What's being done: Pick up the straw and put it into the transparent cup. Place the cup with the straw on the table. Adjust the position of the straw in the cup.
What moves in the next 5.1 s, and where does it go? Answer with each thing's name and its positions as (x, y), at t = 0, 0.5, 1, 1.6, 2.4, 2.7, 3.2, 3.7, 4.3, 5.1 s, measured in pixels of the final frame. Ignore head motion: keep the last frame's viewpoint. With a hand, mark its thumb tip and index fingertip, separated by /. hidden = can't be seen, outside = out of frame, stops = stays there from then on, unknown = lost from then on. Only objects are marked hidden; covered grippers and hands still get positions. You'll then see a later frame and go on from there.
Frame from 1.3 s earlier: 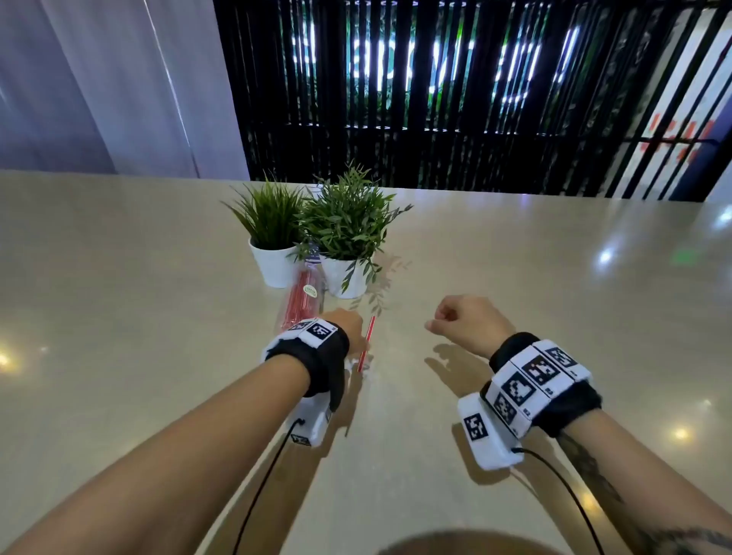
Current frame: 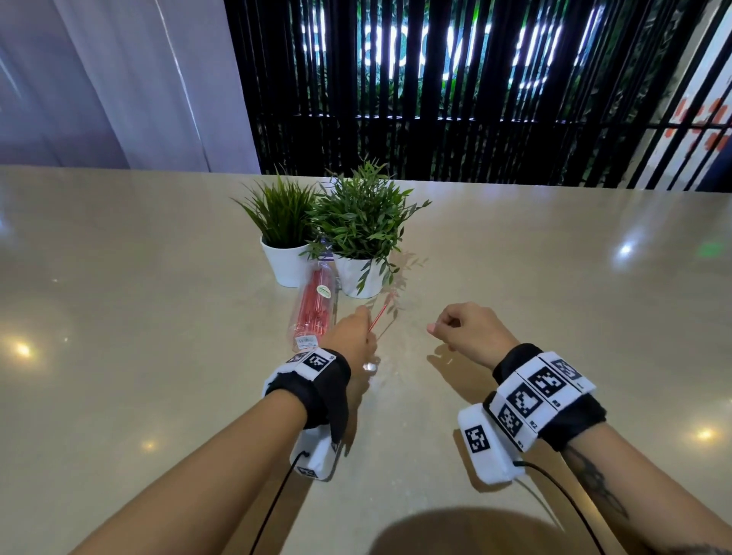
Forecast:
red and white striped straw: (376, 318) (281, 295) (292, 290) (294, 293) (304, 279) (336, 251) (394, 210) (449, 110) (523, 137) hidden
transparent cup of red straws: (317, 302) (317, 302) (317, 302) (317, 307) (322, 295) (349, 263) (415, 243) (466, 266) (514, 273) (511, 272)
left hand: (372, 336)/(366, 328) (284, 306)/(287, 321) (293, 302)/(296, 311) (296, 303)/(300, 315) (304, 292)/(318, 293) (335, 264)/(349, 244) (394, 227)/(409, 240) (463, 128)/(470, 122) (532, 152)/(524, 144) (537, 160)/(524, 193)
right hand: (425, 322)/(436, 336) (335, 309)/(345, 316) (323, 299)/(337, 311) (305, 304)/(312, 309) (331, 307)/(332, 292) (333, 262)/(341, 258) (405, 242)/(404, 232) (462, 270)/(459, 243) (519, 287)/(513, 250) (514, 287)/(506, 251)

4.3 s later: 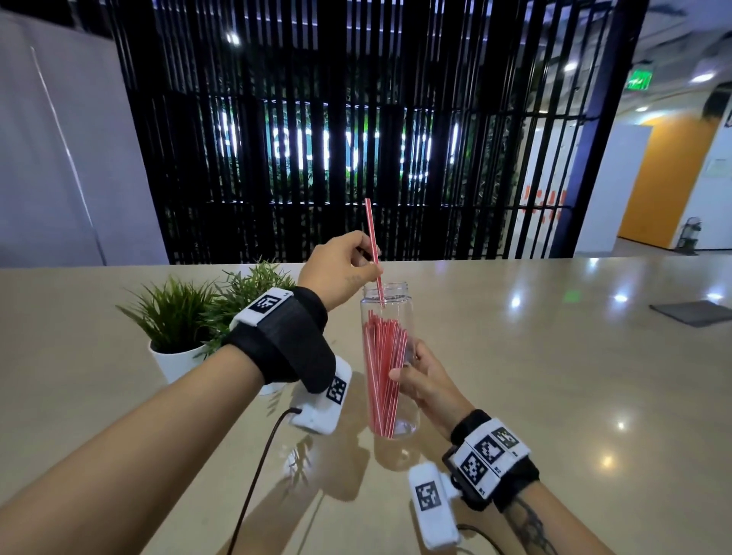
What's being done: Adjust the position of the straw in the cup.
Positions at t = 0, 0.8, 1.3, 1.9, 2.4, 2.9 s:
transparent cup of red straws: (389, 362) (386, 362) (390, 347) (358, 336) (345, 346) (344, 358)
left hand: (384, 264)/(378, 256) (385, 272)/(383, 295) (387, 320)/(367, 294) (353, 335)/(337, 297) (332, 343)/(338, 317) (316, 375)/(332, 336)
right hand: (389, 377)/(386, 340) (385, 377)/(381, 342) (392, 362)/(383, 325) (358, 349)/(363, 310) (348, 352)/(349, 323) (336, 372)/(341, 341)

